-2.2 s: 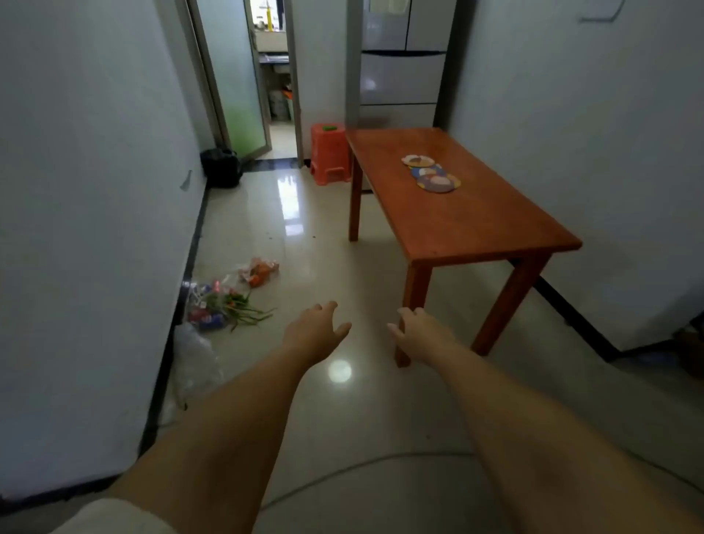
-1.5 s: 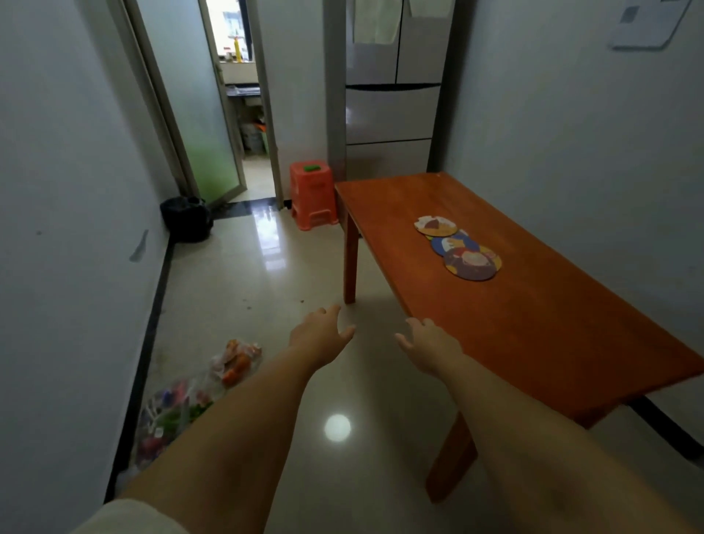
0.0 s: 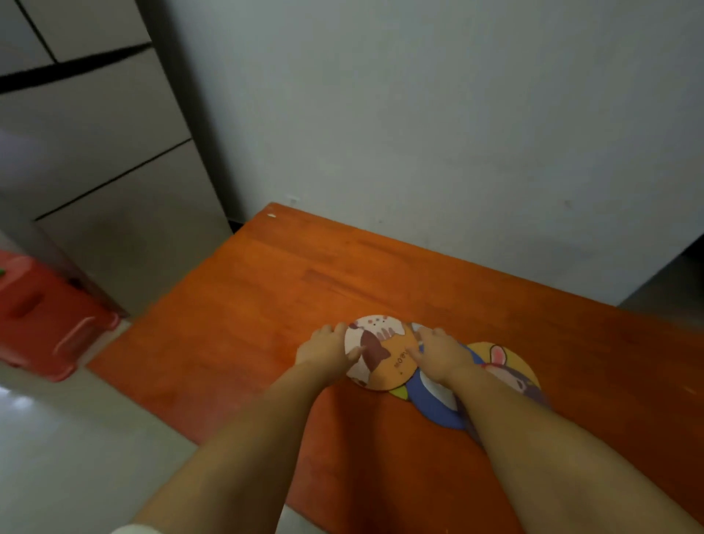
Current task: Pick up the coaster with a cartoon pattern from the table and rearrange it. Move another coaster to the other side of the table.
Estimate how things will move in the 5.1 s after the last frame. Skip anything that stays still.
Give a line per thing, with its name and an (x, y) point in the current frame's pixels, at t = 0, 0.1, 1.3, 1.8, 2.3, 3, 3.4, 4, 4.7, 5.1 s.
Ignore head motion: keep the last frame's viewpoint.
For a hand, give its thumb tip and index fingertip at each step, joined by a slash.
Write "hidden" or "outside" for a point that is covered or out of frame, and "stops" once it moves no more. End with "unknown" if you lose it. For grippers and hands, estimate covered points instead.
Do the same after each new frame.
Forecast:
orange cat coaster: (381, 352) (381, 352) (336, 330) (216, 352) (206, 360) (208, 354) stops
purple coaster with pink bear: (515, 385) (515, 385) (515, 385) (515, 385) (515, 385) (515, 385) (515, 385) (503, 410) (607, 507) outside
left hand: (361, 345)/(343, 325) (361, 341)/(345, 324) (302, 313)/(305, 317) (185, 334)/(179, 335) (181, 338)/(187, 333) (308, 326)/(305, 310) (415, 370)/(401, 344) (463, 382)/(462, 389) (551, 458)/(541, 455) outside
right hand: (408, 345)/(417, 325) (405, 349)/(417, 329) (367, 328)/(369, 325) (252, 351)/(257, 346) (236, 361)/(253, 350) (368, 364)/(394, 351) (503, 408)/(524, 396) (532, 416)/(560, 413) (676, 515)/(675, 516) outside

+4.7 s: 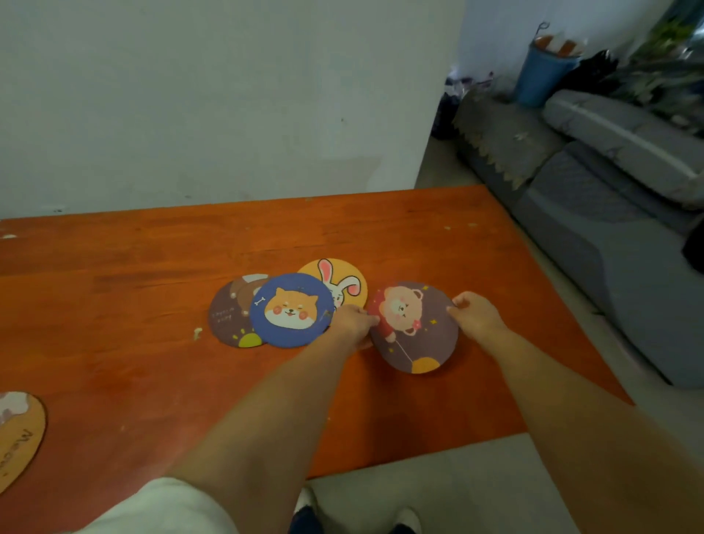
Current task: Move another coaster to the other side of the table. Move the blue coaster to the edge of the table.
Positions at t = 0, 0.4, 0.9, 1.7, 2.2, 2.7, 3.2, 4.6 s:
purple coaster with pink bear: (414, 327) (457, 374) (444, 375) (450, 356) stops
blue dog coaster: (292, 309) (292, 309) (292, 309) (293, 310) (304, 299) (492, 305) (583, 280) (499, 255)
left hand: (376, 319)/(365, 320) (411, 362)/(413, 369) (402, 370)/(386, 353) (254, 309)/(241, 304) (267, 290)/(274, 301) (451, 291)/(455, 297) (538, 269)/(548, 272) (491, 288)/(511, 285)
right hand: (450, 307)/(452, 308) (484, 352)/(494, 353) (468, 357)/(473, 348) (331, 299)/(339, 295) (338, 288)/(340, 288) (524, 296)/(529, 299) (609, 273)/(622, 274) (468, 237)/(472, 234)

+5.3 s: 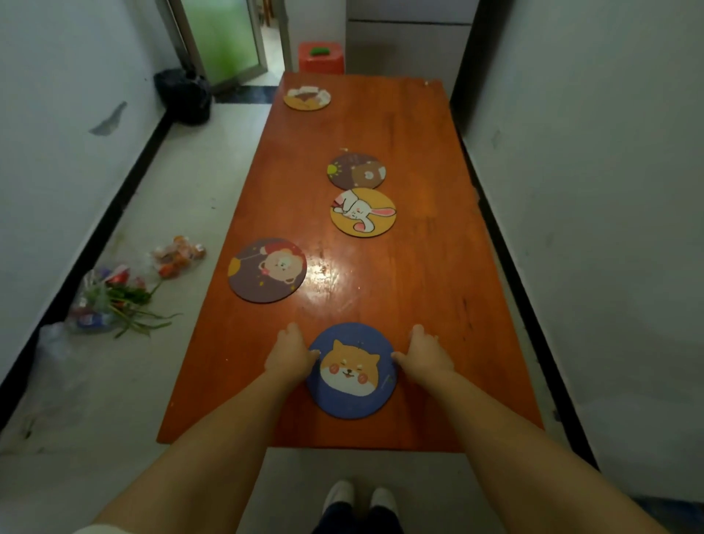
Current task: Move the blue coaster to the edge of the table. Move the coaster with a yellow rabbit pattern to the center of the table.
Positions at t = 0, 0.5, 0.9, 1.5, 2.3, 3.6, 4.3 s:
yellow rabbit coaster: (363, 212) (363, 212) (363, 212) (363, 212) (366, 212) (445, 251) (446, 279)
left hand: (316, 348)/(299, 338) (396, 246)/(385, 251) (496, 243)/(482, 249) (423, 220)/(431, 224) (360, 238)/(373, 241) (432, 282)/(443, 279) (435, 299)/(421, 319)
right hand: (393, 351)/(411, 338) (475, 261)/(488, 254) (574, 248)/(573, 243) (483, 196)/(479, 193) (358, 186)/(353, 188) (427, 227)/(430, 222) (428, 251)/(424, 248)

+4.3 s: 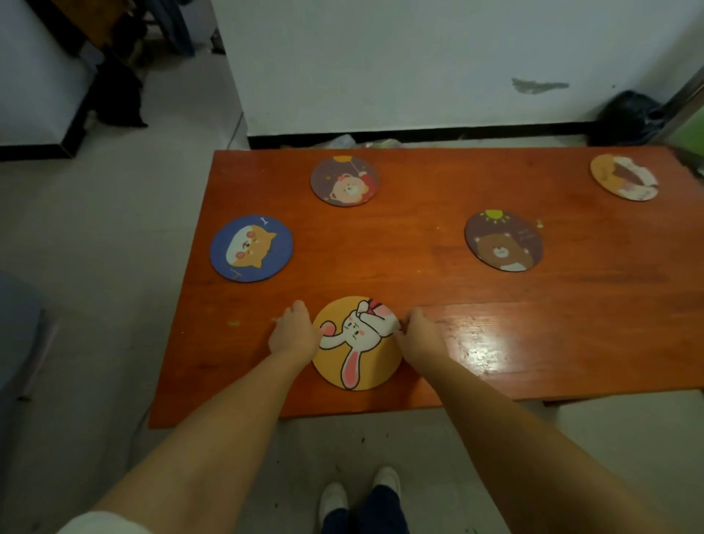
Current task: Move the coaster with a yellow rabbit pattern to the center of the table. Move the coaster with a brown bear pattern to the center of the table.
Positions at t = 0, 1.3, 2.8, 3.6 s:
brown bear coaster with sun: (504, 240) (498, 244) outside outside
left hand: (324, 324)/(303, 313) (475, 239)/(451, 239) (680, 276)/(684, 280) (672, 313)/(656, 312)
right hand: (396, 324)/(405, 324) (543, 237)/(543, 235) outside outside

